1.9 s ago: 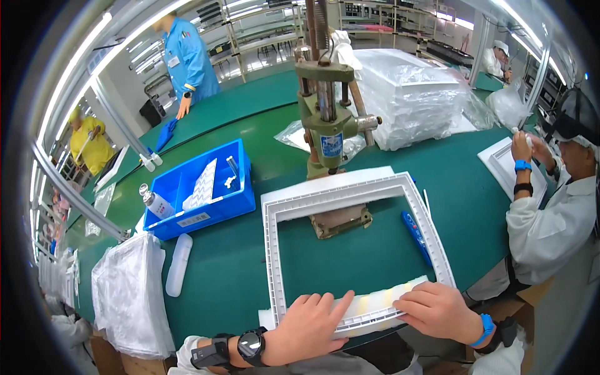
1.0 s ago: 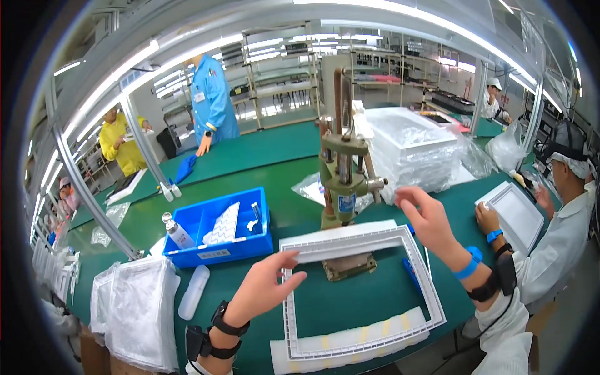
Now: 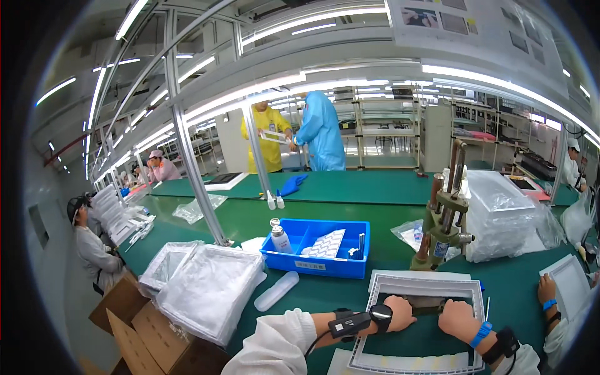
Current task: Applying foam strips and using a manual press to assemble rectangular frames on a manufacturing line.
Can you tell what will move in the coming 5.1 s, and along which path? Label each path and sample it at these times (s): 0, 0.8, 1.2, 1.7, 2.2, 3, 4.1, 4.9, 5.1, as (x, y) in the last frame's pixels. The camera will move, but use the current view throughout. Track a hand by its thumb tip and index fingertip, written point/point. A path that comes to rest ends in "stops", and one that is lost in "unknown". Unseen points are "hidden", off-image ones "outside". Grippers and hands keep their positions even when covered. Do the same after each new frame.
blue pen-shaped tool: (480, 338) (480, 338) (480, 338) (480, 338) (480, 338) (480, 338) (480, 338) (488, 331) (501, 339)
thin white strip: (487, 309) (487, 309) (487, 309) (487, 309) (487, 309) (487, 309) (403, 333) (402, 346) (403, 353)
left hand: (415, 321)/(397, 319) (405, 314)/(398, 311) (401, 323)/(400, 317) outside/(396, 357) outside/(391, 352) (375, 370)/(388, 349) (401, 342)/(422, 332) (391, 351)/(406, 341) (393, 362)/(406, 350)
right hand: (443, 314)/(449, 311) (433, 319)/(442, 319) (432, 341)/(441, 336) outside/(421, 365) outside/(425, 369) (495, 325)/(497, 326) outside (487, 341)/(492, 334) (501, 350)/(502, 338)

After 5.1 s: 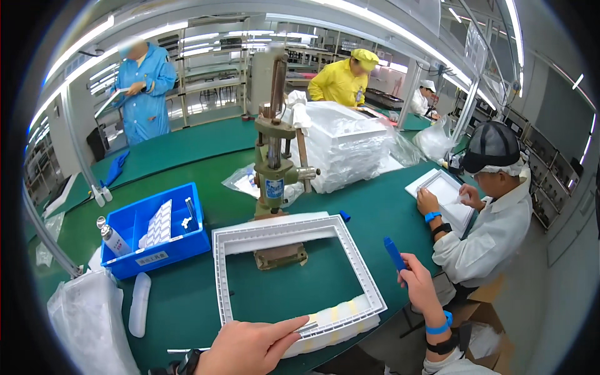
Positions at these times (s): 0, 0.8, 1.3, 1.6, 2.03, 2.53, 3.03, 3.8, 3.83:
blue pen-shaped tool: (397, 259) (357, 324) (354, 326) (363, 312) (351, 311) (395, 276) (368, 299) (355, 314) (355, 314)
blue tool cap: hidden hidden hidden hidden (325, 346) (301, 353) (289, 343) (285, 346) (285, 346)
thin white strip: (302, 328) (207, 346) (207, 345) (210, 349) (313, 353) (295, 369) (292, 351) (283, 340) (283, 341)
left hand: (298, 339)/(302, 319) (307, 345)/(315, 331) (309, 345)/(316, 333) (312, 337)/(313, 327) (331, 358)/(322, 336) (304, 364)/(304, 344) (296, 357)/(296, 339) (307, 352)/(306, 343) (307, 355)/(306, 343)
right hand: (404, 270)/(399, 258) (358, 331)/(357, 317) (355, 332)/(355, 318) (368, 316)/(356, 310) (356, 315)/(344, 298) (403, 282)/(396, 268) (387, 293)/(376, 278) (358, 319)/(359, 302) (360, 317)/(360, 301)

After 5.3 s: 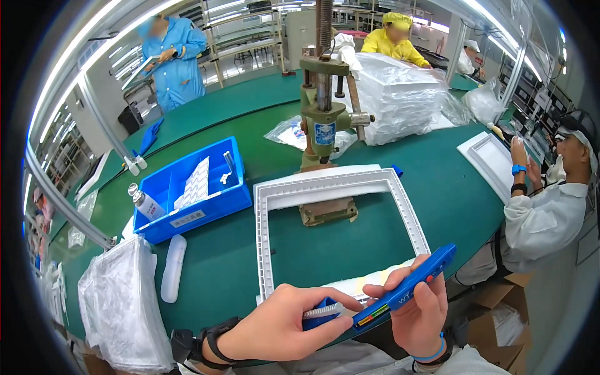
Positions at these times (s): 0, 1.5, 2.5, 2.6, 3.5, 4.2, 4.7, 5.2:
blue pen-shaped tool: (406, 287) (408, 286) (385, 278) (371, 265) (360, 268) stops
blue tool cap: (322, 314) (372, 320) hidden hidden (387, 264) stops
thin white strip: (322, 311) (332, 311) (353, 349) (363, 365) (388, 336) hidden hidden hidden
left hand: (349, 324)/(356, 307) (343, 319)/(356, 291) (343, 358)/(362, 338) (349, 373)/(370, 353) (392, 347)/(401, 354) (363, 356)/(372, 343) (352, 366)/(358, 352) (357, 370)/(365, 352)
right hand: (420, 284)/(415, 269) (417, 288)/(405, 262) (379, 289)/(376, 271) (369, 270)/(366, 258) (399, 324)/(388, 323) (378, 353)/(371, 351) (373, 349)/(356, 343) (389, 250)/(381, 240)

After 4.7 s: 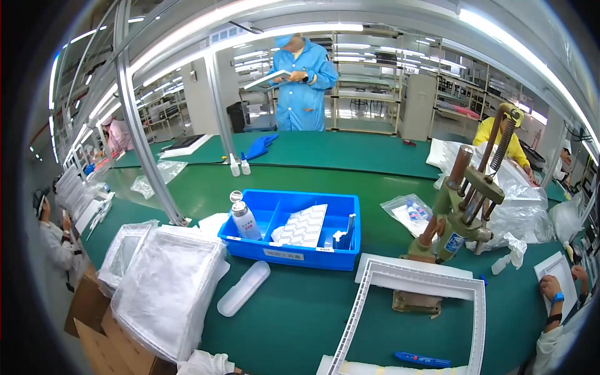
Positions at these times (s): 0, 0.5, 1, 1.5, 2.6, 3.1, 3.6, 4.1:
right hand: outside (452, 353)/(450, 342) outside outside outside outside stops

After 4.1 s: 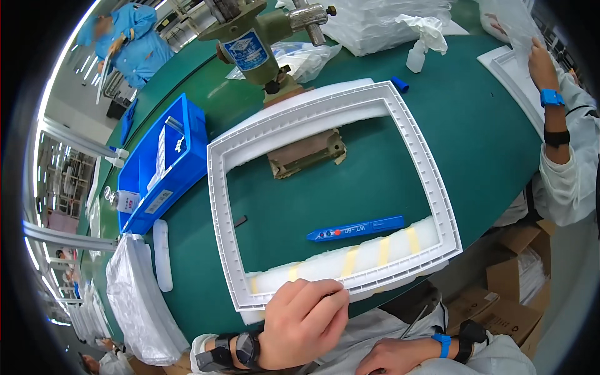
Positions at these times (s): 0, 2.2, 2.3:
left hand: (338, 302)/(344, 298) (365, 352)/(367, 347) (366, 355)/(368, 349)
right hand: outside (374, 348)/(374, 346) (376, 350)/(376, 348)

